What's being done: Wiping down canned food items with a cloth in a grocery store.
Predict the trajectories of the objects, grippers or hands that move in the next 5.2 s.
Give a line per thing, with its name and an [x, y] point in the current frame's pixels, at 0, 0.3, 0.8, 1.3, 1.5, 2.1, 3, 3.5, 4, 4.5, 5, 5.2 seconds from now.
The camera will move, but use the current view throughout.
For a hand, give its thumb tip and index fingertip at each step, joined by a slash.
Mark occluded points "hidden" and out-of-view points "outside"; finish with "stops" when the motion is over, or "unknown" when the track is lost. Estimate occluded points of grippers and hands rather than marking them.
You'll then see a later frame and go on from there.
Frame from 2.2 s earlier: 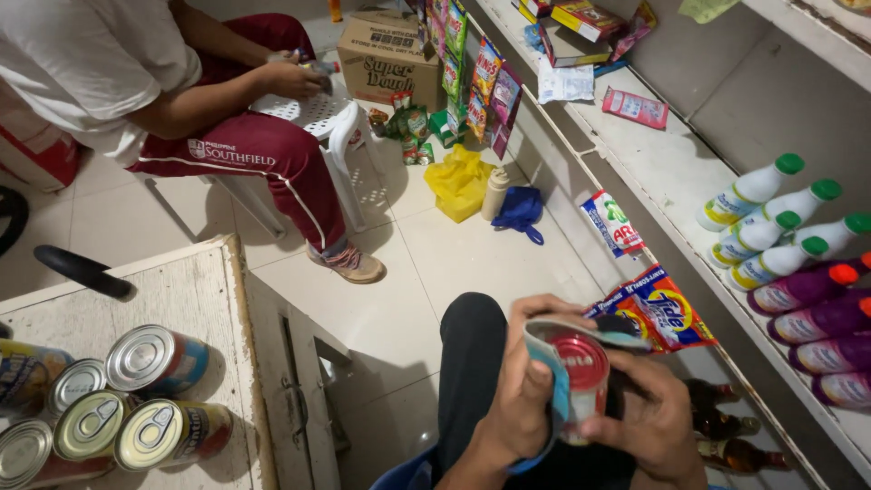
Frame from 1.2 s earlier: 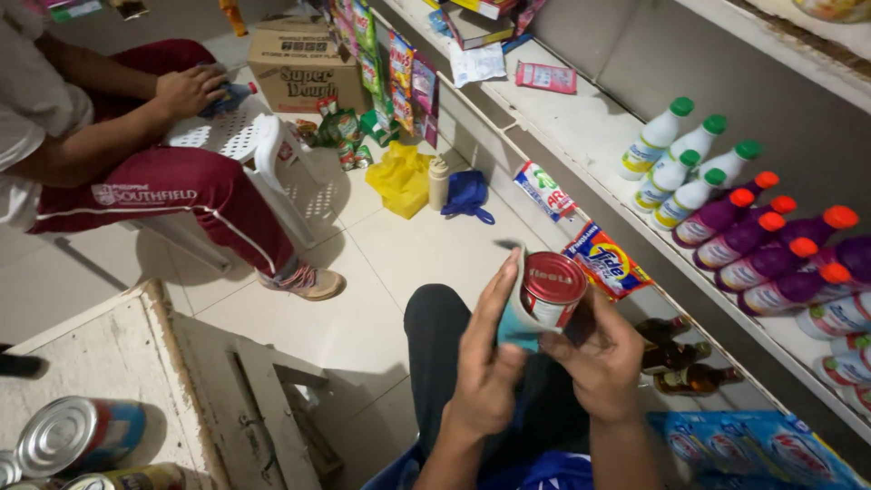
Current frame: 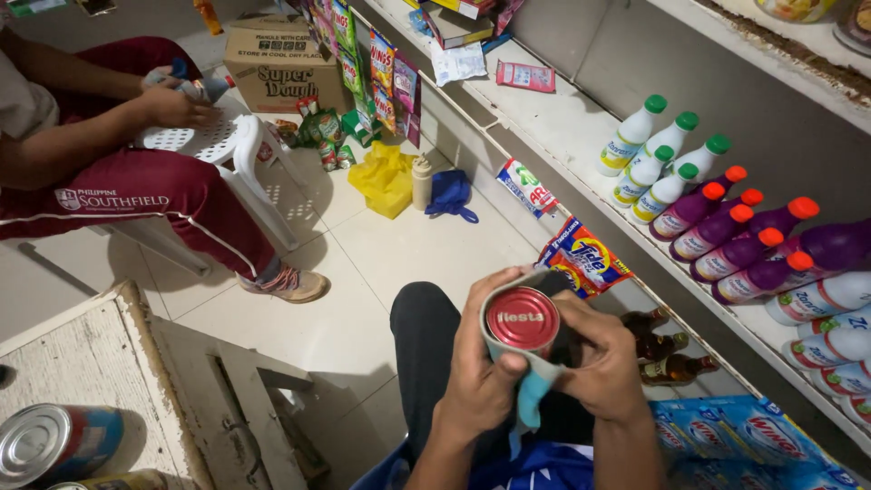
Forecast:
red Fiesta can: [521, 323] [529, 312] [547, 298] [520, 301] [535, 300] [530, 311] [535, 318] [553, 314] [534, 310] [513, 308] [507, 301] [506, 299]
blue and grey cloth: [533, 374] [543, 370] [552, 361] [527, 353] [536, 355] [536, 360] [532, 365] [540, 367] [522, 357] [500, 349] [495, 341] [496, 340]
left hand: [521, 357]/[520, 273] [539, 348]/[519, 267] [525, 332]/[541, 270] [496, 321]/[489, 252] [502, 325]/[506, 259] [496, 333]/[498, 260] [506, 330]/[509, 262] [533, 339]/[525, 271] [508, 327]/[505, 267] [483, 315]/[487, 261] [479, 307]/[483, 258] [480, 306]/[483, 257]
right hand: [526, 374]/[526, 315] [537, 358]/[539, 297] [556, 346]/[561, 286] [535, 356]/[537, 285] [540, 350]/[553, 283] [546, 353]/[547, 299] [528, 355]/[535, 304] [549, 359]/[557, 297] [532, 355]/[543, 294] [512, 347]/[521, 294] [510, 341]/[514, 293] [507, 340]/[510, 294]

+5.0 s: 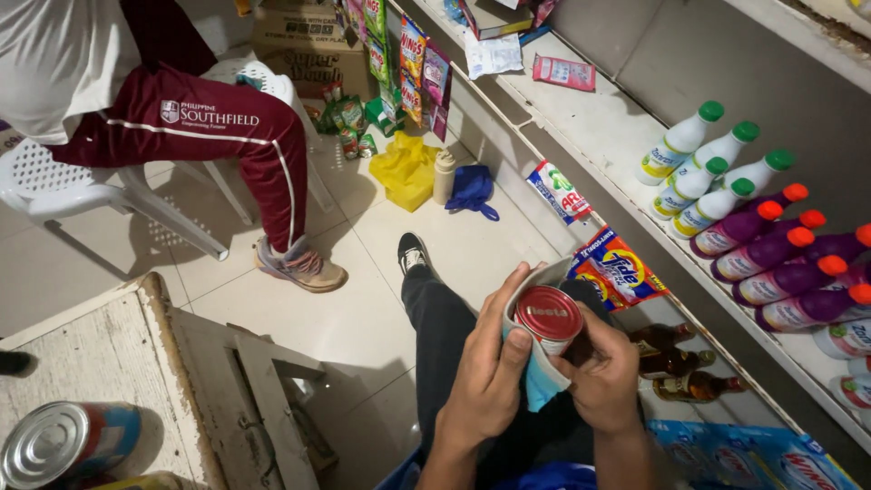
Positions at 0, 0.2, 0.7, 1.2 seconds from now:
red Fiesta can: [547, 320] [546, 318] [556, 293] [561, 258]
blue and grey cloth: [538, 366] [539, 366] [549, 338] [568, 299]
left hand: [525, 331]/[526, 272] [526, 330]/[525, 272] [524, 317]/[528, 254] [551, 277]/[531, 217]
right hand: [544, 360]/[550, 308] [542, 359]/[546, 309] [542, 334]/[560, 280] [554, 295]/[571, 247]

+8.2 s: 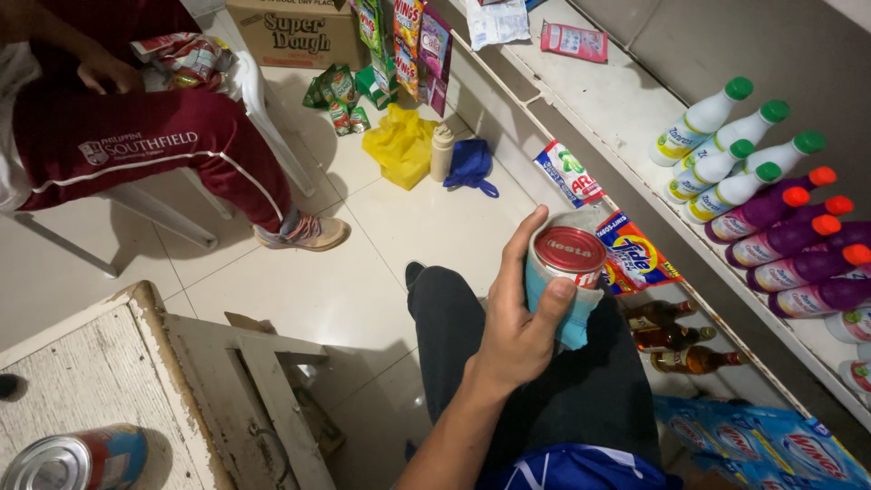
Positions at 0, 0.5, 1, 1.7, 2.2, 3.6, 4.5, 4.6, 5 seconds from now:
red Fiesta can: [568, 259] [572, 258] [583, 257] [604, 271] [605, 272] [625, 269] [623, 305] [626, 304] [670, 289]
blue and grey cloth: [569, 304] [574, 304] [585, 304] [604, 320] [605, 320] [609, 325] [604, 357] [604, 355] [655, 326]
left hand: [566, 281]/[542, 212] [572, 280]/[546, 211] [582, 283]/[556, 213] [599, 295]/[577, 222] [602, 296]/[578, 221] [598, 304]/[590, 218] [613, 325]/[584, 235] [616, 331]/[598, 253] [660, 341]/[658, 245]

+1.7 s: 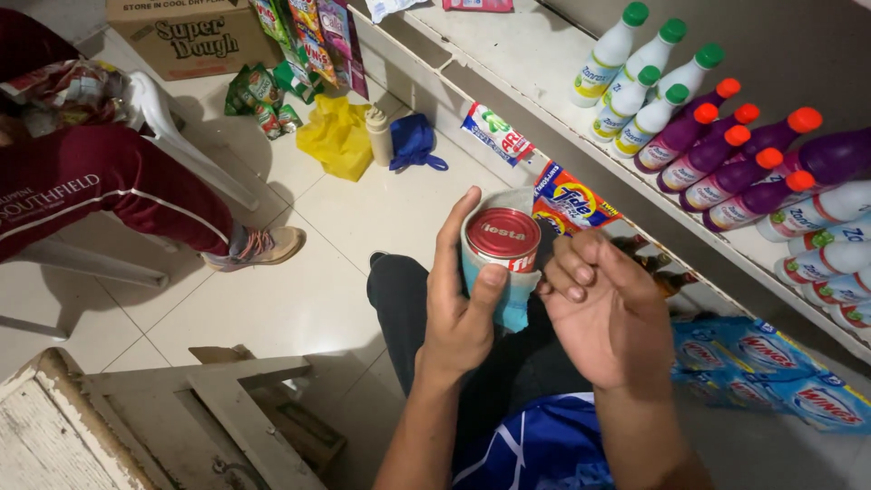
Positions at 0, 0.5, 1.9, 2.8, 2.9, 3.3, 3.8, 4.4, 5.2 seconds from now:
red Fiesta can: [502, 242] [502, 243] [523, 236] [523, 272] [526, 271] [576, 245] [569, 240] [549, 251] [543, 251]
blue and grey cloth: [510, 290] [511, 291] [503, 296] [503, 329] [504, 327] [539, 289] [549, 301] [538, 309] [530, 288]
left hand: [499, 267]/[471, 198] [499, 269]/[471, 197] [479, 280]/[474, 194] [494, 299]/[471, 212] [498, 303]/[491, 226] [539, 305]/[533, 209] [536, 301]/[536, 202] [521, 302]/[525, 202] [517, 289]/[505, 200]
right hand: [607, 250]/[593, 256] [591, 272]/[578, 273] [526, 282]/[534, 223] [503, 319]/[520, 255] [504, 315]/[525, 249] [564, 298]/[558, 256] [560, 289]/[568, 237] [535, 312]/[544, 245] [531, 314]/[537, 250]

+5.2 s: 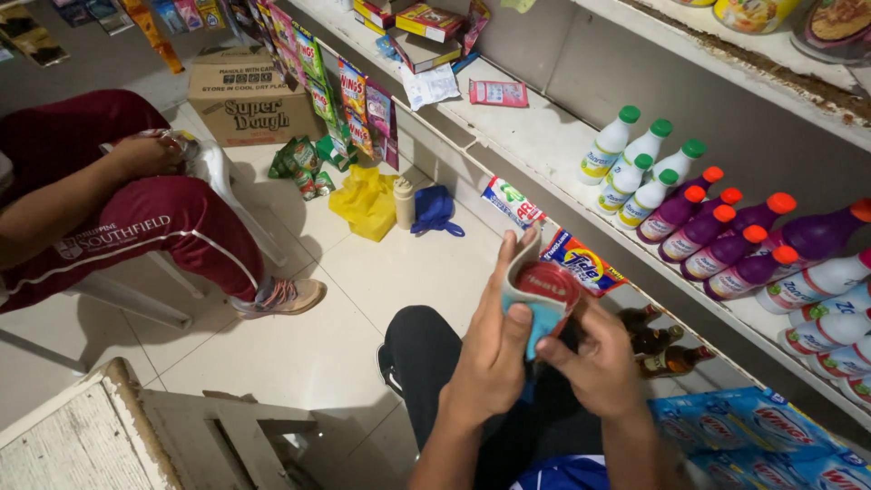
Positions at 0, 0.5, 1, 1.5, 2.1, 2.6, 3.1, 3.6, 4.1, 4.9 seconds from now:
red Fiesta can: [547, 291] [574, 290] [538, 302] [564, 297] [520, 316] [485, 358] [491, 365] [502, 344] [488, 322] [506, 406]
blue and grey cloth: [533, 308] [537, 301] [516, 295] [538, 311] [521, 356] [482, 403] [485, 406] [480, 362] [484, 363] outside
left hand: [522, 305]/[514, 240] [533, 318]/[537, 251] [499, 310]/[503, 241] [530, 320]/[517, 256] [519, 373]/[490, 316] [487, 424]/[451, 364] [492, 429]/[454, 369] [486, 380]/[458, 332] [494, 385]/[453, 328] outside/[465, 430]
right hand: [536, 346]/[542, 291] [549, 332]/[567, 283] [531, 350]/[541, 292] [563, 345]/[562, 305] [542, 357]/[529, 332] [511, 406]/[483, 352] [510, 414]/[489, 360] [517, 386]/[496, 333] [499, 369]/[484, 311] [533, 457]/[493, 387]

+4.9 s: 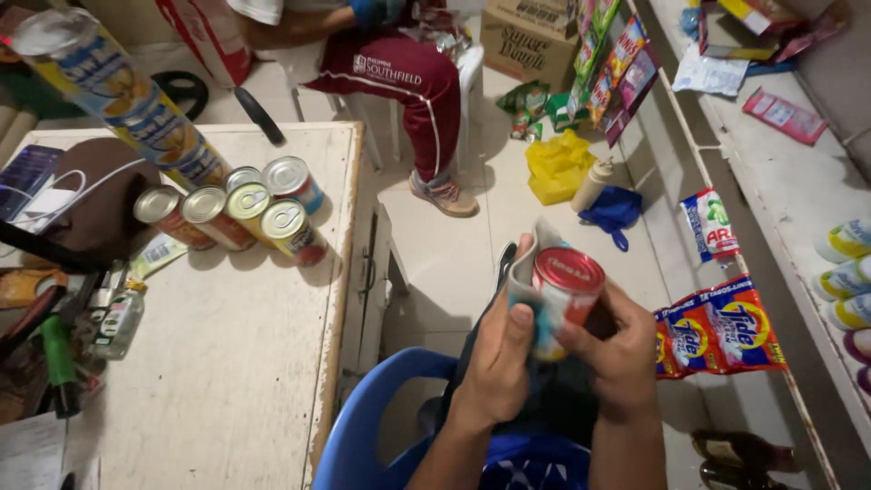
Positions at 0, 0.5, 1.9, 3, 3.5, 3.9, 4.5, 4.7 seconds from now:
red Fiesta can: [565, 290] [578, 281] [569, 240] [554, 245] [554, 239] [579, 250] [644, 266] [657, 255]
blue and grey cloth: [532, 299] [546, 287] [554, 232] [540, 234] [535, 228] [565, 222] [669, 205] [674, 199]
left hand: [522, 306]/[532, 246] [534, 291]/[551, 239] [551, 227]/[543, 200] [539, 233]/[531, 200] [535, 229]/[528, 198] [565, 229]/[558, 197] [682, 234]/[670, 192] [692, 224]/[674, 191]
right hand: [557, 332]/[564, 275] [560, 337]/[577, 284] [567, 263]/[575, 228] [559, 264]/[555, 232] [552, 270]/[550, 234] [579, 283]/[584, 239] [638, 296]/[638, 276] [654, 283]/[655, 249]

